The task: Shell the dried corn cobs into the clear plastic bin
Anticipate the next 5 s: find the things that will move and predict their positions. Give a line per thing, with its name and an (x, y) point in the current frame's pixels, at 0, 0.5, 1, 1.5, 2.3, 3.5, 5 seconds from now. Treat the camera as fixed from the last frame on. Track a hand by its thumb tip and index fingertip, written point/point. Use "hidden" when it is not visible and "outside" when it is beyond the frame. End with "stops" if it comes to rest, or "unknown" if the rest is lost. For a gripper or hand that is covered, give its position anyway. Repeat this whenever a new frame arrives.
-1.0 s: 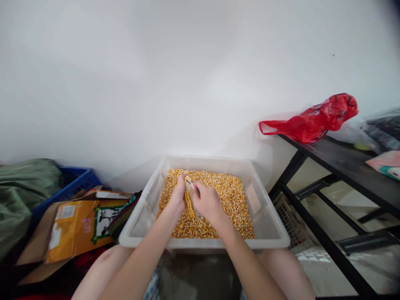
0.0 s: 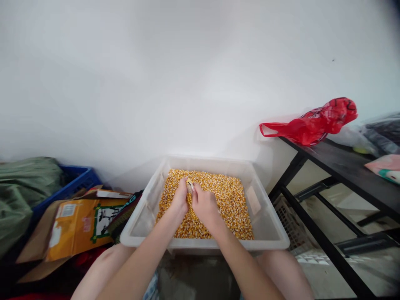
partly shelled corn cob: (190, 198) (190, 198) hidden hidden (192, 187) (192, 181) (192, 180)
small dark metal shelling tool: (191, 186) (190, 186) hidden hidden (202, 173) (204, 172) (200, 172)
right hand: (195, 192)/(194, 189) (195, 192)/(194, 192) (195, 190)/(195, 193) (201, 180)/(200, 185) (203, 175)/(202, 181) (205, 173)/(204, 179) (200, 173)/(196, 175)

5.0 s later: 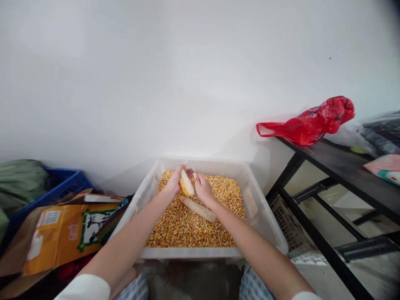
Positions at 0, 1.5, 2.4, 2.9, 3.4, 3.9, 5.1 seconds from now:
small dark metal shelling tool: (195, 174) (198, 176) (199, 177) (200, 177) (200, 178) (199, 176) (206, 174)
left hand: (186, 166)/(188, 168) (187, 163)/(193, 165) (191, 169)/(192, 166) (190, 166)/(191, 167) (191, 170)/(193, 165) (190, 163)/(198, 171) (189, 164)/(198, 171)
right hand: (195, 175)/(191, 178) (190, 184)/(193, 177) (191, 186)/(193, 177) (191, 185)/(193, 175) (192, 187)/(192, 175) (189, 186)/(192, 172) (200, 174)/(199, 178)

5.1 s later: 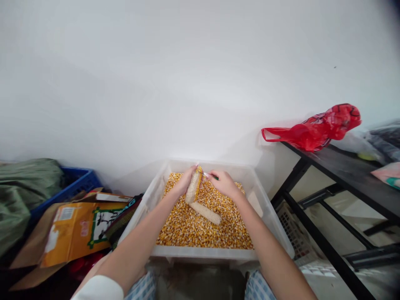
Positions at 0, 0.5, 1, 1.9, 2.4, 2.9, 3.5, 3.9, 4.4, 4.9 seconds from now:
partly shelled corn cob: (194, 185) (194, 186) (194, 189) (194, 189) (192, 192) (190, 194) (195, 197) stops
small dark metal shelling tool: (213, 176) (210, 176) (209, 177) (207, 177) (205, 182) (204, 188) (205, 190) (205, 188) (205, 192) (207, 187)
left hand: (197, 166)/(205, 173) (199, 167)/(207, 175) (200, 167)/(205, 181) (200, 168)/(205, 180) (202, 173)/(205, 182) (197, 178)/(201, 183) (201, 177)/(202, 186) stops
right hand: (208, 176)/(207, 180) (207, 174)/(205, 181) (206, 175)/(204, 183) (208, 177)/(208, 184) (207, 183)/(208, 189) (201, 189)/(204, 196) (202, 190)/(203, 194) (204, 189)/(205, 192) (204, 200)/(206, 204) (205, 187)/(207, 194)

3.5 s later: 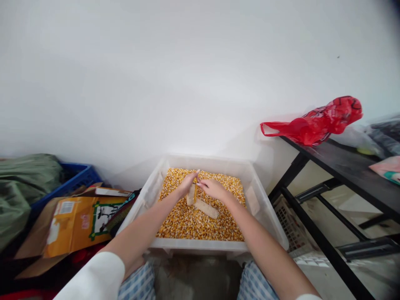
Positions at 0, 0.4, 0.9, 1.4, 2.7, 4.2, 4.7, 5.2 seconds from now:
small dark metal shelling tool: (202, 185) (202, 183) (202, 187) (204, 182) (202, 200) (205, 183) stops
right hand: (200, 185)/(201, 188) (201, 184)/(202, 186) (201, 195)/(204, 198) (202, 182)/(205, 188) (202, 197)/(205, 200) (202, 183)/(203, 188) stops

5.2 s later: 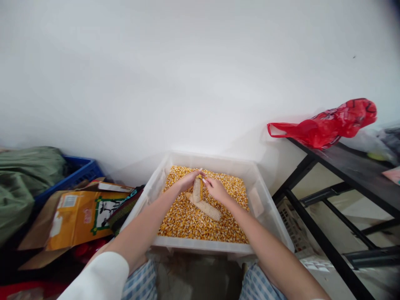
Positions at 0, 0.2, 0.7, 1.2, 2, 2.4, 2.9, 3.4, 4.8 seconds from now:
right hand: (205, 181)/(205, 187) (204, 182)/(204, 188) (204, 181)/(203, 186) (203, 185)/(204, 189) (205, 181)/(205, 185) (204, 182)/(206, 188) (203, 190)/(205, 193) (204, 183)/(206, 188) (203, 185)/(204, 190)

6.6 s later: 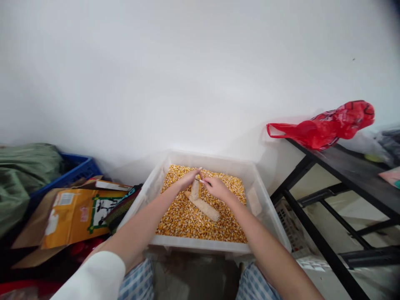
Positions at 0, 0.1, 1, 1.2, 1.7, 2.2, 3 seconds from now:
small dark metal shelling tool: (206, 182) (206, 182) (204, 183) (204, 195) (207, 180) (207, 182) (201, 184)
right hand: (203, 183)/(204, 187) (203, 183)/(204, 187) (203, 185)/(203, 188) (203, 197)/(207, 199) (205, 180)/(203, 183) (205, 182)/(204, 186) (202, 185)/(200, 184)

